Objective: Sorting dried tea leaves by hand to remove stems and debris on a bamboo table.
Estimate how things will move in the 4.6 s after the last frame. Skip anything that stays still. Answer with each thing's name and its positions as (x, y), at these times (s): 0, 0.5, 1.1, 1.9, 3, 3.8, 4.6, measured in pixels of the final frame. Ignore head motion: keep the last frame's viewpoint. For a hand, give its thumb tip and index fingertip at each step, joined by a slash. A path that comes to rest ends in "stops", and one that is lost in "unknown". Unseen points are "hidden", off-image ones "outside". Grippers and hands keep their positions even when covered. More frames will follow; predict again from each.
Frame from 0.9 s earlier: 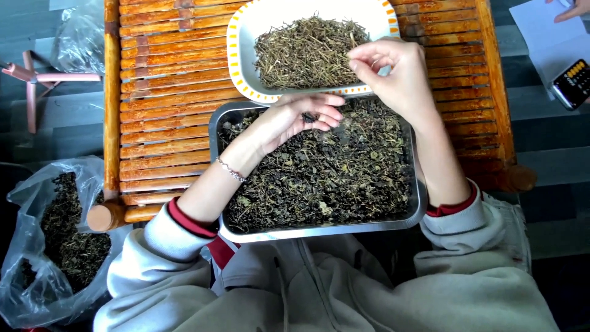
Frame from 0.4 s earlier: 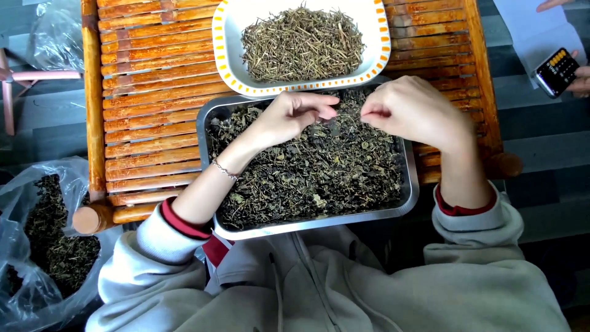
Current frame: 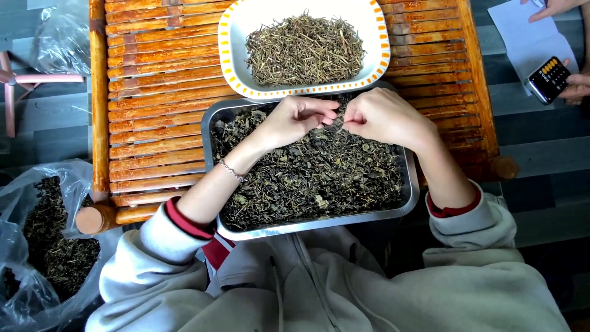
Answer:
small dried tea sprig: (342, 127) (332, 111) (333, 114) (326, 127) hidden hidden hidden
left hand: (320, 120)/(338, 106) (333, 124)/(342, 113) (330, 118)/(338, 112) (331, 131)/(332, 130) (336, 131)/(323, 135) (331, 111)/(336, 104) (313, 90)/(331, 108)
right hand: (349, 127)/(361, 133) (336, 116)/(337, 112) (339, 118)/(338, 115) (331, 132)/(339, 128) (352, 63)/(362, 70) (313, 162)/(298, 151) (312, 125)/(313, 113)

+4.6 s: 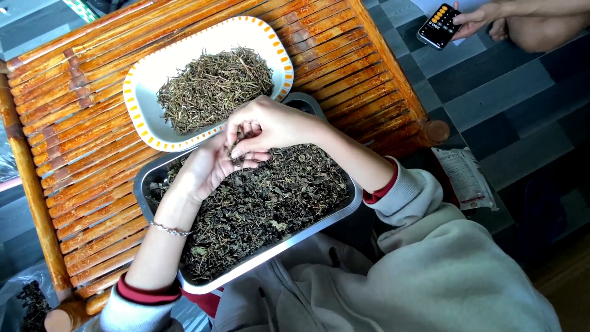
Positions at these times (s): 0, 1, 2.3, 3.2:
left hand: (228, 127)/(256, 135) (228, 128)/(245, 126) (236, 133)/(241, 139) (232, 137)/(240, 138)
right hand: (235, 162)/(232, 150) (230, 144)/(213, 132) (226, 135)/(221, 134) (229, 145)/(222, 143)

